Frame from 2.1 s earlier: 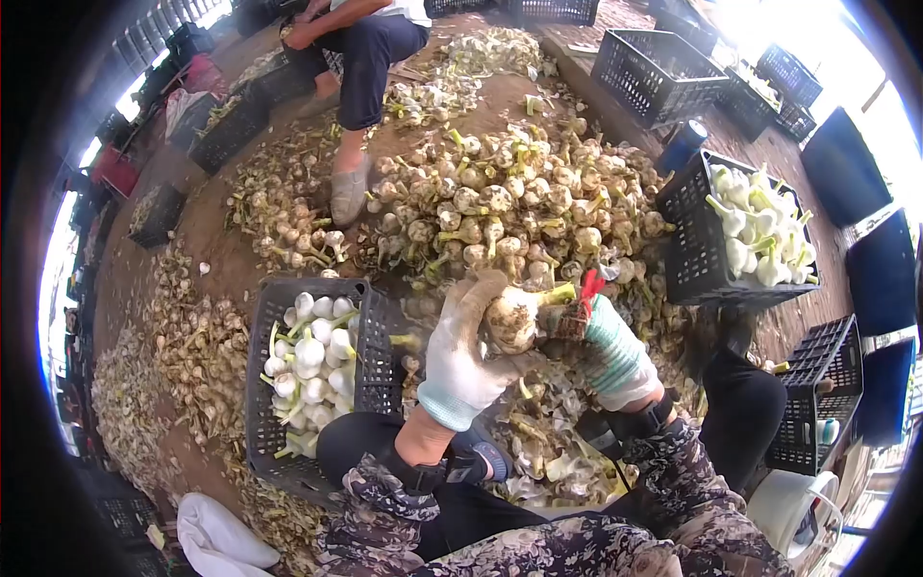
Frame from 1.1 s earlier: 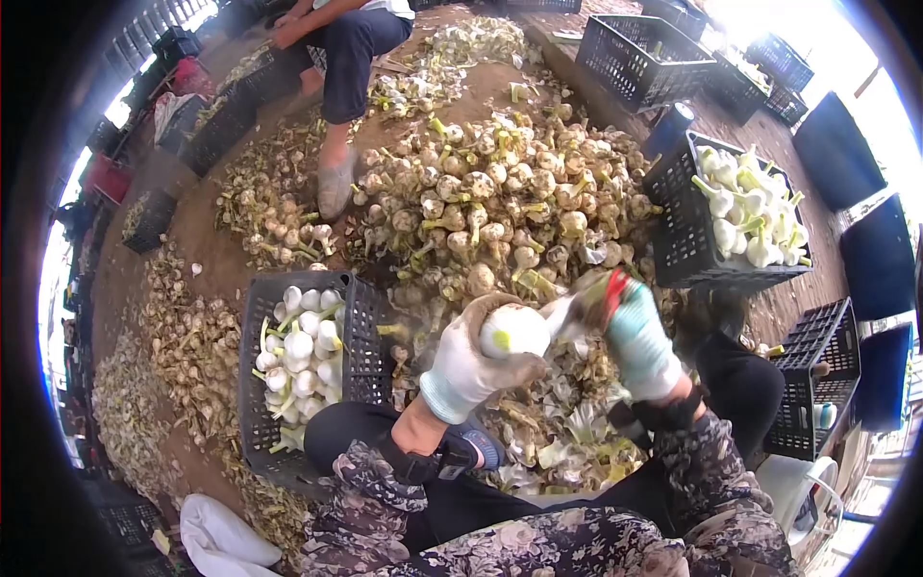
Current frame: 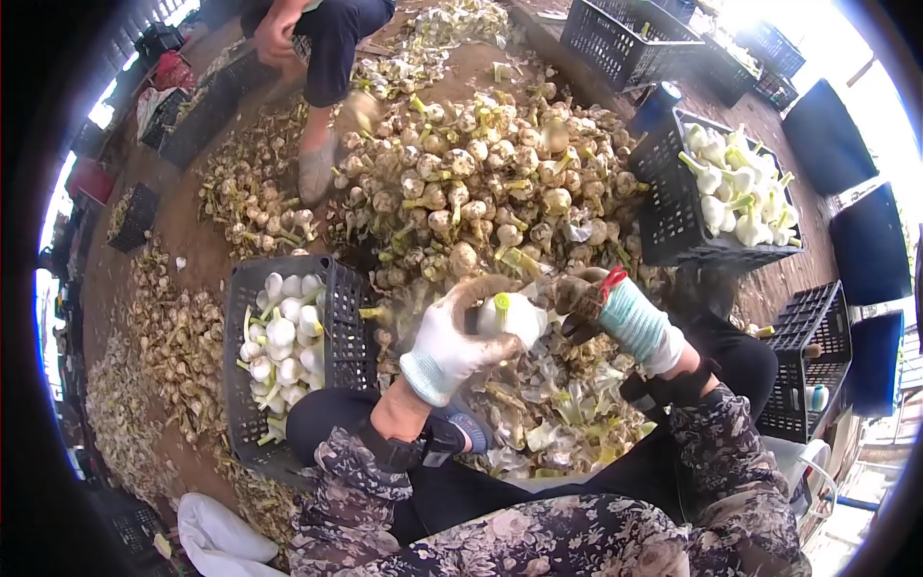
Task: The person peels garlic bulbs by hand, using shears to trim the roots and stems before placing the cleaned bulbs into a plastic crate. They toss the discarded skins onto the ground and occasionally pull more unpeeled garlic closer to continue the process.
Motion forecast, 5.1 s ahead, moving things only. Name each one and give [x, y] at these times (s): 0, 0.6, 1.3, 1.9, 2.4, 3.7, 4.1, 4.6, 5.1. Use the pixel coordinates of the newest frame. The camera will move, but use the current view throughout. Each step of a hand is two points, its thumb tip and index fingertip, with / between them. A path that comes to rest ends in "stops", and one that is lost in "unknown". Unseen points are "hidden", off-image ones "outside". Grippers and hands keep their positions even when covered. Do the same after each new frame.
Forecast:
red-handled shears: [609, 284] [563, 307] [607, 285] [586, 323] [555, 314] [511, 372] [562, 360] [557, 333] [559, 344]
garlic bulb with green stem: [512, 320] [495, 323] [495, 322] [497, 328] [494, 337] [487, 336] [489, 333] [500, 338] [504, 344]
left hand: [519, 344]/[509, 290] [496, 310]/[504, 284] [483, 288]/[503, 274] [491, 290]/[494, 285] [479, 290]/[494, 290] [491, 291]/[488, 310] [479, 282]/[487, 303] [501, 295]/[498, 297] [499, 309]/[518, 311]
right hand: [566, 297]/[566, 288] [532, 320]/[533, 302] [567, 284]/[543, 282] [525, 321]/[531, 315] [543, 317]/[539, 309] [517, 357]/[517, 350] [524, 345]/[529, 334] [542, 331]/[542, 327] [541, 340]/[541, 324]

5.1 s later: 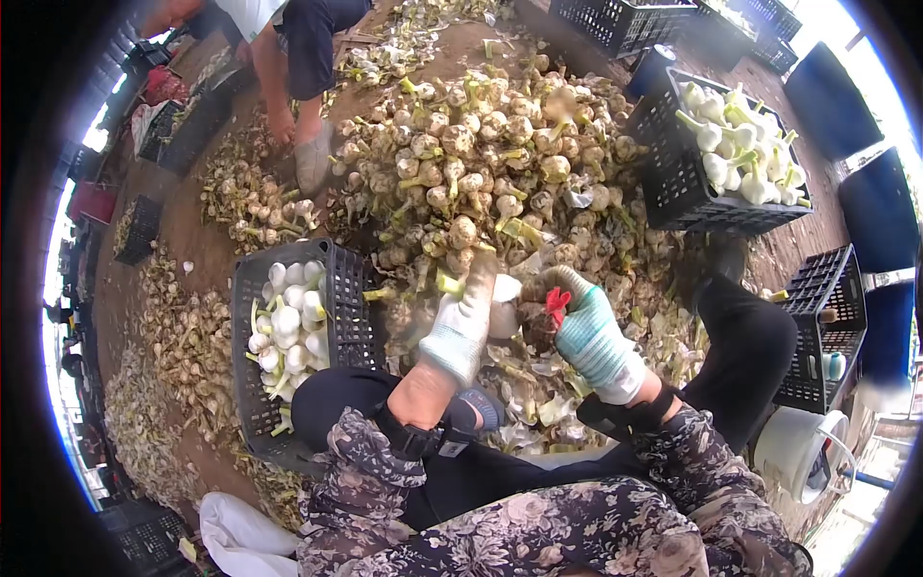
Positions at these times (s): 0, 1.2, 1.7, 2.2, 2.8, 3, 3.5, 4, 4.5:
red-handled shears: [557, 306] [613, 310] [805, 136] [541, 276] [551, 271] [555, 269] [569, 262] [617, 248] [618, 230]
garlic bulb with green stem: [498, 309] [530, 294] hidden hidden hidden hidden hidden hidden hidden
large garlic bulb with green stem: hidden hidden hidden hidden hidden hidden [498, 254] [534, 247] [543, 261]
left hand: [489, 270]/[512, 274] [503, 230]/[541, 256] [543, 231]/[540, 222] [390, 185]/[411, 179] [357, 221]/[366, 206] [357, 221]/[364, 210] [459, 241]/[488, 227] [566, 290]/[523, 209] [560, 304]/[543, 221]
right hand: [536, 302]/[537, 286] [609, 327]/[601, 282] [782, 137]/[774, 133] [539, 242]/[537, 241] [427, 353]/[422, 334] [425, 340]/[424, 323] [522, 250]/[490, 227] [563, 224]/[557, 209] [571, 258]/[560, 246]

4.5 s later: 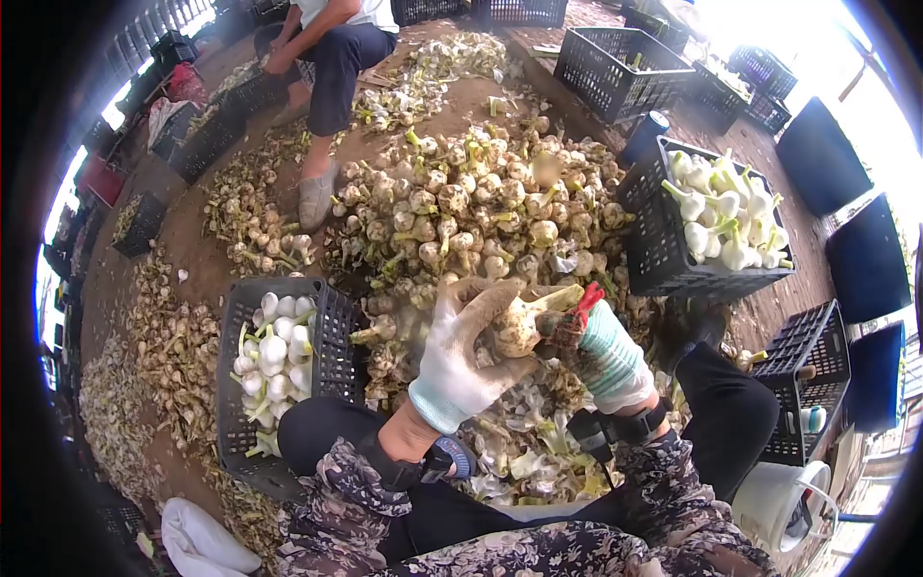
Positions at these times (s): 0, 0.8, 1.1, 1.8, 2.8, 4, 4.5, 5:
red-handled shears: [587, 301] [566, 334] [593, 336] [627, 315] [609, 337] [554, 347] [544, 329] [810, 174]
large garlic bulb with green stem: [515, 326] [493, 310] [502, 305] [520, 363] [513, 342] [450, 334] [499, 321] [798, 174]
left hand: [529, 366]/[516, 291] [504, 314]/[495, 292] [512, 328]/[485, 277] [487, 328]/[538, 311] [526, 371]/[523, 301] [434, 285]/[469, 294] [477, 298]/[478, 290] [463, 291]/[461, 277]
right hand: [540, 325]/[533, 313] [537, 330]/[525, 311] [554, 332]/[543, 298] [564, 353]/[539, 344] [549, 346]/[551, 300] [545, 342]/[538, 305] [535, 337]/[528, 314] [797, 176]/[804, 168]

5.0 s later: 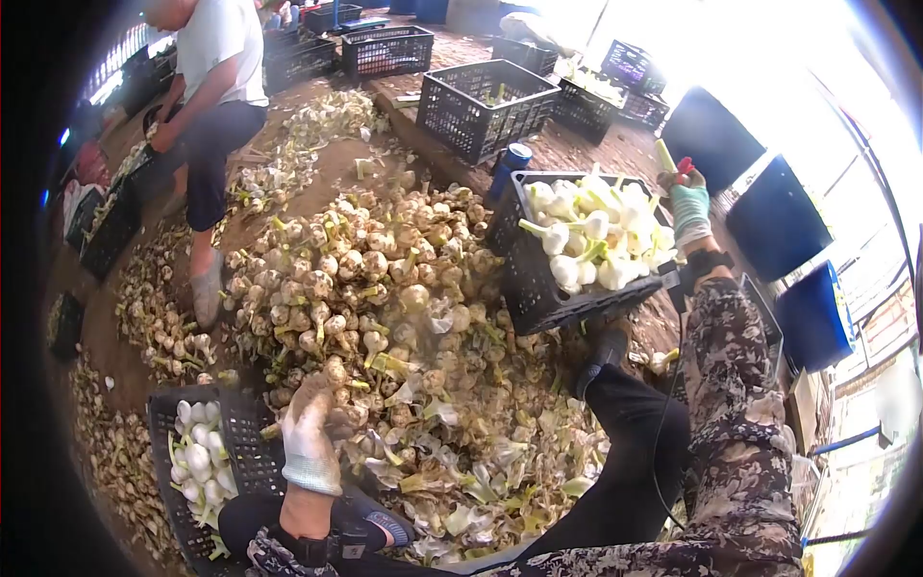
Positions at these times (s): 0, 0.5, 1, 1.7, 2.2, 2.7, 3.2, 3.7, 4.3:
red-handled shears: [684, 169] [620, 163] [403, 468] [418, 458] [466, 408] [432, 395] [432, 410] [447, 409] [473, 413]
small garlic bulb with green stem: hidden hidden hidden [376, 440] [374, 414] [378, 419] [375, 405] [388, 406] [398, 428]
left hand: [318, 393]/[319, 377] [323, 363]/[327, 357] [300, 382]/[307, 368] [374, 435]/[382, 412] [396, 437]/[369, 395] [400, 445]/[375, 400] [375, 419]/[351, 374] [384, 419]/[373, 385] [401, 450]/[390, 401]
right hand: [668, 175]/[676, 165] [596, 168]/[606, 172] [412, 458]/[409, 449] [400, 459]/[387, 414] [415, 398]/[400, 394] [403, 414]/[396, 406] [405, 412]/[396, 397] [427, 408]/[413, 401] [446, 431]/[437, 418]

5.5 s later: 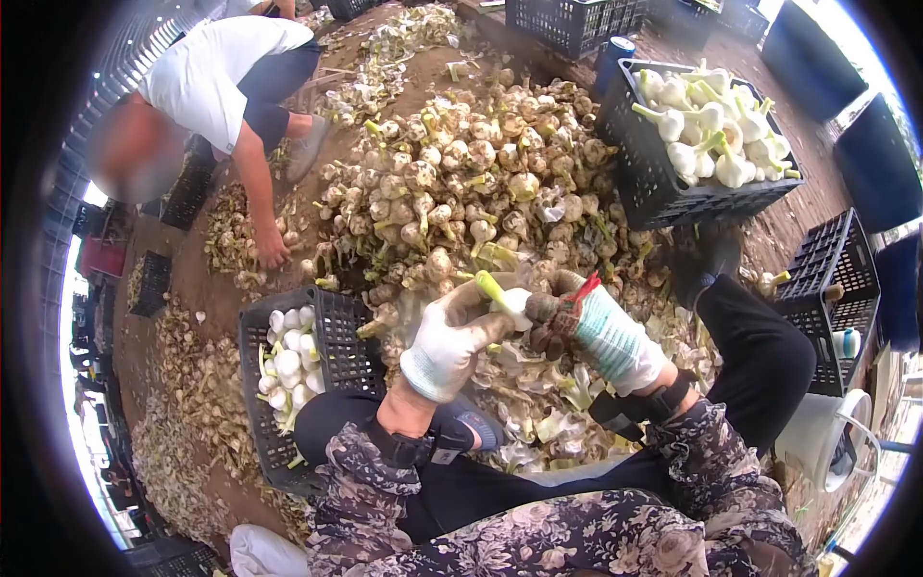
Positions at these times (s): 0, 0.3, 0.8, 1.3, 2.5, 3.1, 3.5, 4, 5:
red-handled shears: [584, 293] [582, 291] [558, 321] [570, 300] [575, 309] [578, 308] [571, 318] [537, 314] [554, 303]
small garlic bulb with green stem: [516, 307] [520, 312] [511, 306] [499, 310] [495, 319] [494, 329] [493, 332] [491, 338] [487, 341]
left hand: [506, 319]/[511, 284] [510, 327]/[514, 288] [505, 322]/[507, 282] [489, 296]/[505, 274] [473, 282]/[488, 260] [475, 286]/[500, 271] [476, 300]/[496, 276] [475, 307]/[493, 282] [463, 310]/[485, 286]
right hand: [532, 300]/[531, 311] [533, 304]/[522, 296] [547, 303]/[543, 293] [524, 293]/[519, 298] [538, 318]/[531, 312] [527, 322]/[506, 315] [518, 335]/[508, 330] [535, 319]/[523, 317] [548, 319]/[534, 310]

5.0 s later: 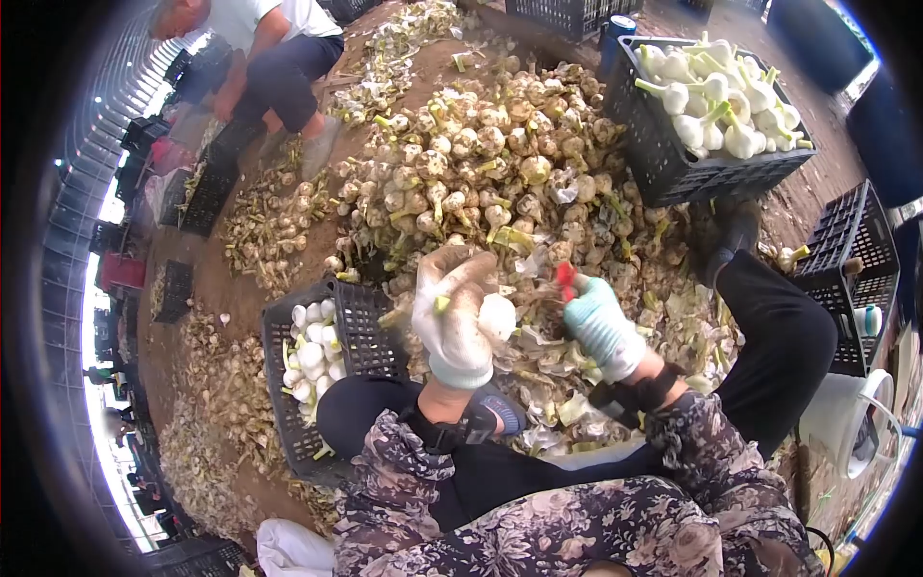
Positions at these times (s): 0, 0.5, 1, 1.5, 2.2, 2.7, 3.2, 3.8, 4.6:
red-handled shears: [565, 280] [554, 303] [590, 286] [585, 292] [676, 258] [667, 332] [581, 314] [645, 273] [615, 271]
small garlic bulb with green stem: [495, 317] [489, 314] [493, 317] [478, 311] [407, 269] hidden hidden hidden hidden
garlic bulb with green stem: hidden hidden hidden hidden hidden hidden [535, 287] [557, 280] [554, 277]
left hand: [470, 287]/[491, 264] [461, 283]/[484, 278] [462, 281]/[481, 290] [440, 256]/[476, 281] [384, 243]/[389, 241] [433, 240]/[401, 211] [520, 267]/[530, 256] [564, 312]/[542, 242] [583, 308]/[543, 244]
right hand: [560, 296]/[546, 288] [536, 312]/[527, 298] [540, 294]/[537, 282] [573, 316]/[562, 308] [677, 278]/[670, 277] [665, 336]/[680, 331] [568, 296]/[582, 212] [613, 266]/[586, 268] [594, 282]/[580, 270]

